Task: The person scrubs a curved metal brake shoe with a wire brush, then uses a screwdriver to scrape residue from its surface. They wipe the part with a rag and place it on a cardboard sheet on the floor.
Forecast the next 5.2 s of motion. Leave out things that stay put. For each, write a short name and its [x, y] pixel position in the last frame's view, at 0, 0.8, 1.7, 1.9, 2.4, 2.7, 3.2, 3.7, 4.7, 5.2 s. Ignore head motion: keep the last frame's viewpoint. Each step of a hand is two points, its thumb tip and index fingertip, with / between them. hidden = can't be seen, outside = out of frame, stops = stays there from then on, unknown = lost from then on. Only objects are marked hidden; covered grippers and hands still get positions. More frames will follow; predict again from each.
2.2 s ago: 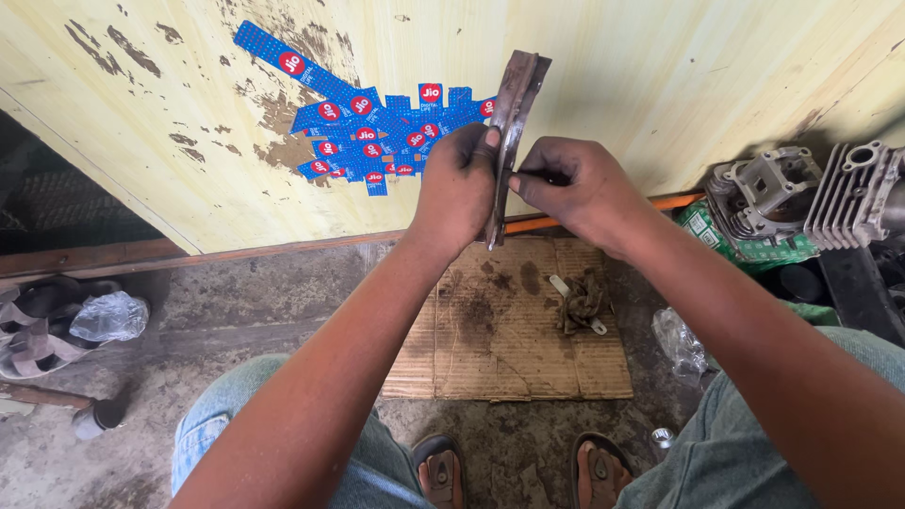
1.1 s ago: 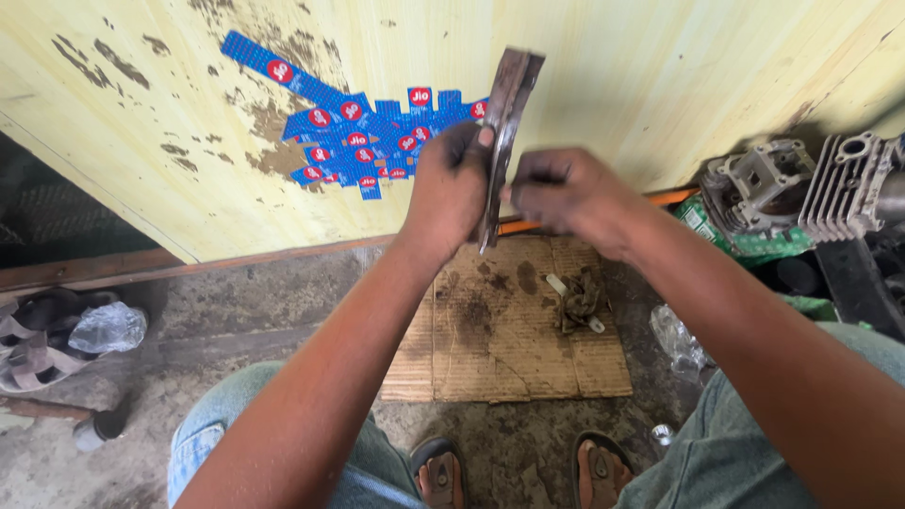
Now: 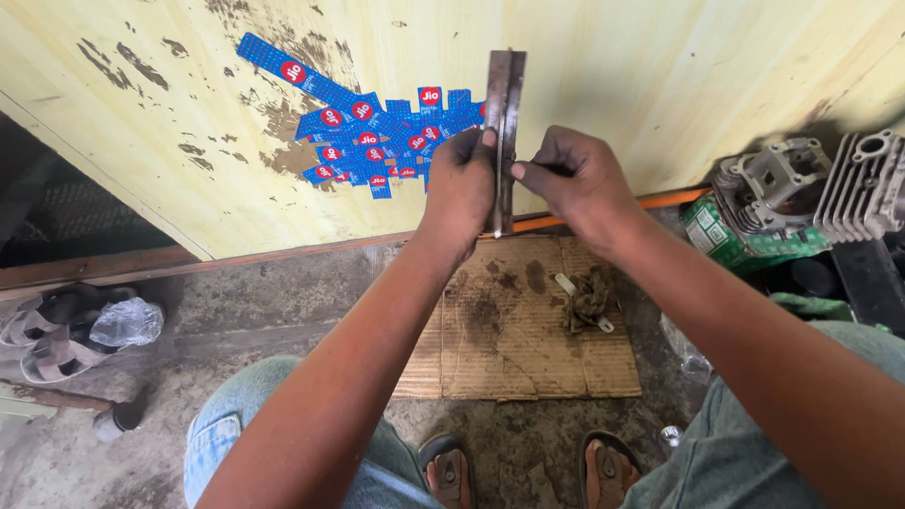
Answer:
curved metal brake shoe: [503, 139] [498, 144] [507, 153] [493, 141] [492, 139] [487, 139] [493, 150] [473, 153] [444, 131] [465, 163]
small brown sandpaper strip: hidden hidden hidden hidden [541, 129] [563, 141] [544, 145] [515, 165] hidden hidden
left hand: [489, 126]/[507, 149] [483, 131]/[491, 134] [496, 141]/[500, 154] [482, 135]/[496, 144] [479, 120]/[500, 138] [474, 115]/[500, 132] [480, 137]/[502, 139] [440, 127]/[465, 140] [424, 138]/[442, 139] [425, 139]/[459, 139]
right hand: [512, 167]/[538, 178] [509, 197]/[531, 204] [510, 193]/[522, 198] [510, 189]/[525, 197] [547, 137]/[560, 147] [570, 140]/[574, 149] [554, 137]/[554, 147] [528, 161]/[525, 165] [507, 215]/[507, 218] [504, 212]/[490, 208]

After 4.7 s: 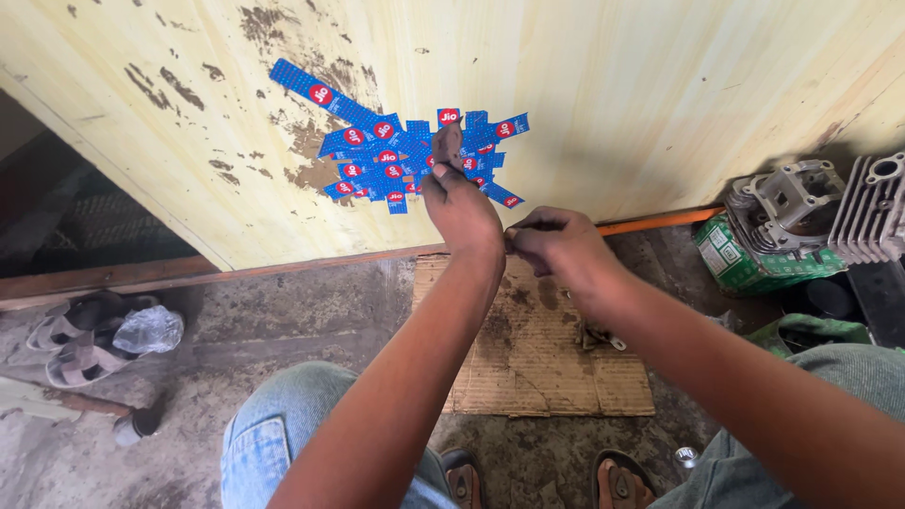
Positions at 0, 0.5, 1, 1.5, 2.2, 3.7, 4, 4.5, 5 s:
curved metal brake shoe: [455, 158] [475, 190] [484, 180] [494, 186] [529, 198] [486, 162] [484, 159] [517, 170] [543, 177]
left hand: [436, 165]/[452, 165] [437, 166]/[470, 166] [462, 168]/[488, 165] [501, 186]/[503, 174] [554, 217]/[557, 197] [500, 165]/[500, 162] [498, 160]/[499, 156] [535, 177]/[529, 179] [530, 182]/[557, 196]
right hand: [514, 239]/[514, 242] [512, 237]/[499, 233] [522, 214]/[518, 218] [526, 211]/[547, 229] [577, 172]/[567, 181] [533, 218]/[544, 227] [532, 218]/[545, 202] [546, 202]/[553, 196] [551, 187]/[561, 180]

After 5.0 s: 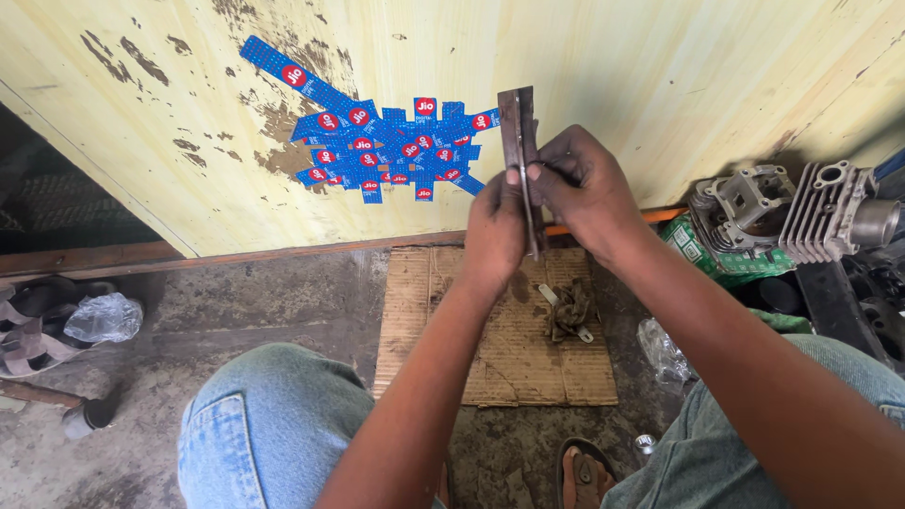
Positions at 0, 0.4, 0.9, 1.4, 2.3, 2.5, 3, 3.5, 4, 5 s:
curved metal brake shoe: [523, 163] [479, 147] [499, 148] [517, 170] [514, 151] [495, 148] [524, 162] [515, 148] [516, 152] [526, 146]
small brown sandpaper strip: [534, 144] [533, 148] [532, 152] [531, 155] [528, 152] [508, 170] [538, 157] [525, 168] [525, 167] [536, 168]
left hand: [511, 168]/[537, 182] [464, 147]/[473, 154] [483, 151]/[494, 169] [506, 180]/[512, 204] [501, 164]/[501, 188] [484, 152]/[486, 176] [511, 164]/[512, 182] [500, 155]/[502, 170] [503, 151]/[508, 173] [513, 161]/[527, 174]
right hand: [531, 173]/[541, 166] [508, 208]/[519, 212] [517, 205]/[522, 218] [527, 160]/[543, 177] [522, 166]/[537, 177] [512, 187]/[529, 197] [539, 168]/[550, 177] [529, 186]/[538, 190] [531, 185]/[544, 193] [539, 196]/[548, 205]

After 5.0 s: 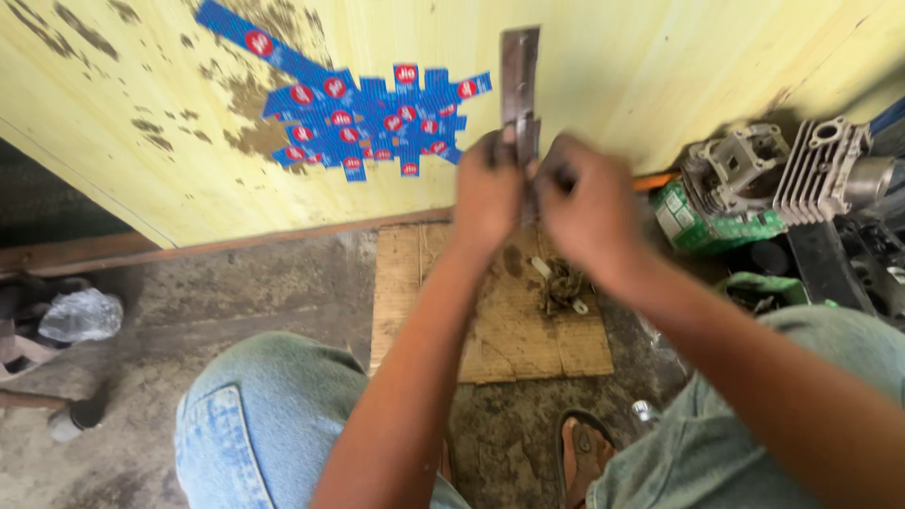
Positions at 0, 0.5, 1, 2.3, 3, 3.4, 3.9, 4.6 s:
curved metal brake shoe: [522, 120] [539, 130] [546, 136] [515, 129] [521, 134] [521, 126] [520, 128] [523, 143]
small brown sandpaper strip: [533, 144] [685, 35] [615, 79] hidden [563, 166] [576, 122] [592, 72] outside
left hand: [508, 137]/[523, 151] [524, 130]/[551, 155] [530, 141]/[557, 152] [524, 153]/[522, 160] [528, 162]/[529, 166] [526, 160]/[525, 165] [526, 153]/[523, 167] [522, 167]/[527, 172]
right hand: [537, 174]/[546, 183] [677, 43]/[679, 51] [615, 88]/[633, 72] [582, 117]/[591, 119] [588, 158]/[542, 125] [586, 101]/[580, 107] [581, 97]/[568, 78] outside

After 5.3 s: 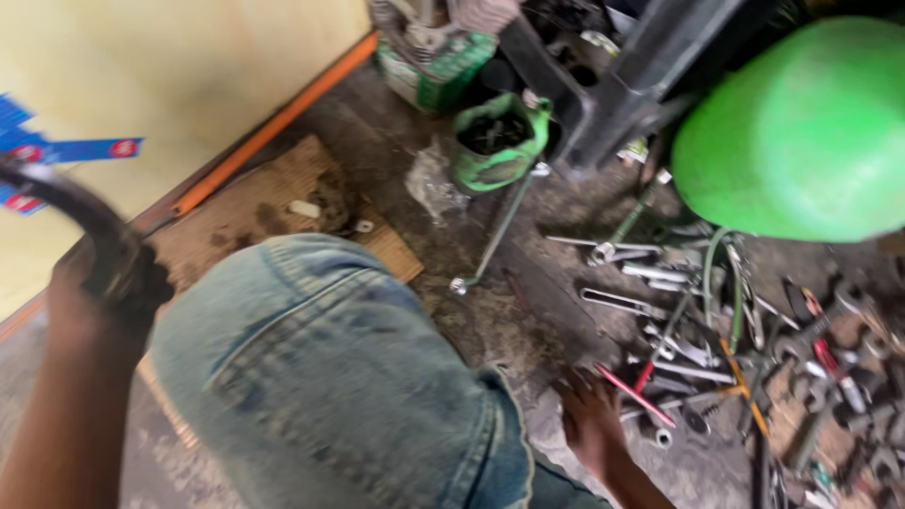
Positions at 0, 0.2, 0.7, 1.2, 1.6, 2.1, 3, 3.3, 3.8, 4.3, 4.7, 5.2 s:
curved metal brake shoe: [88, 212] [108, 233] [155, 283] [174, 235] outside outside outside outside outside outside outside outside
black-handled screwdriver: hidden hidden hidden [712, 283] outside outside [56, 96] [15, 116] [66, 118] [8, 98] [36, 104] outside
left hand: [88, 221]/[107, 234] [154, 242]/[174, 251] [181, 284]/[209, 286] [148, 240]/[177, 231] outside outside outside outside outside outside outside outside
right hand: [563, 406]/[554, 377] [587, 447]/[583, 413] [696, 434]/[703, 404] [692, 282]/[717, 285] outside outside [82, 116]/[47, 95] [56, 140]/[3, 115] [92, 123]/[96, 125] [57, 129]/[17, 103] [47, 134]/[74, 122] outside

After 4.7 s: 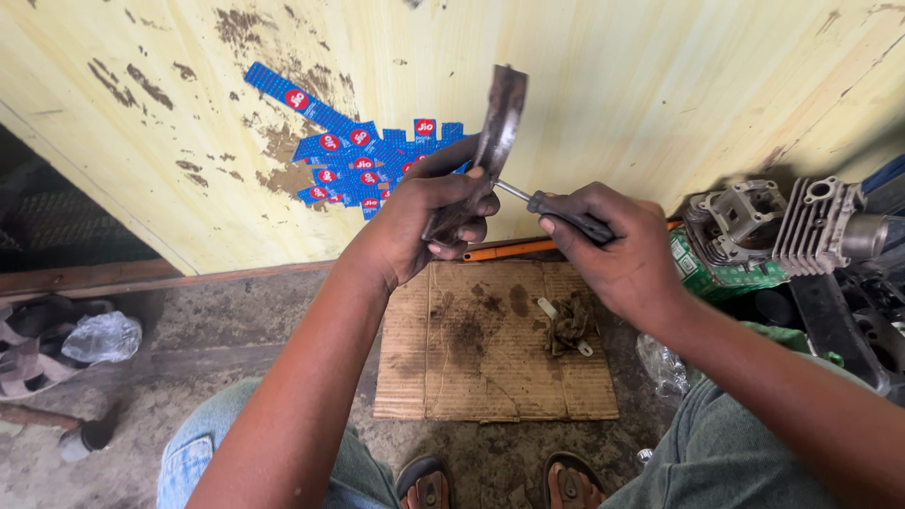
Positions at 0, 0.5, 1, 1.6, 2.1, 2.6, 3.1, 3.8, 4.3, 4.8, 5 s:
curved metal brake shoe: [491, 153] [497, 150] [500, 137] [467, 122] [481, 136] [502, 133] [487, 142] [444, 145] [499, 134] [588, 59] [584, 65]
black-handled screwdriver: [554, 209] [552, 210] [560, 208] [595, 160] [559, 179] [539, 195] [615, 165] [563, 204] [563, 199] [685, 136] [704, 137]
left hand: [485, 174]/[502, 149] [490, 173]/[503, 145] [494, 168]/[502, 116] [447, 134]/[483, 130] [463, 146]/[500, 146] [482, 160]/[503, 132] [470, 152]/[495, 155] [439, 151]/[463, 144] [508, 162]/[501, 143] [618, 94]/[599, 63] [622, 105]/[595, 67]
right hand: [548, 226]/[559, 225] [550, 228]/[558, 213] [556, 225]/[570, 204] [597, 171]/[603, 141] [562, 200]/[557, 160] [570, 197]/[538, 204] [607, 178]/[614, 164] [560, 216]/[564, 196] [553, 213]/[566, 185] [658, 149]/[673, 106] [852, 64]/[791, 59]

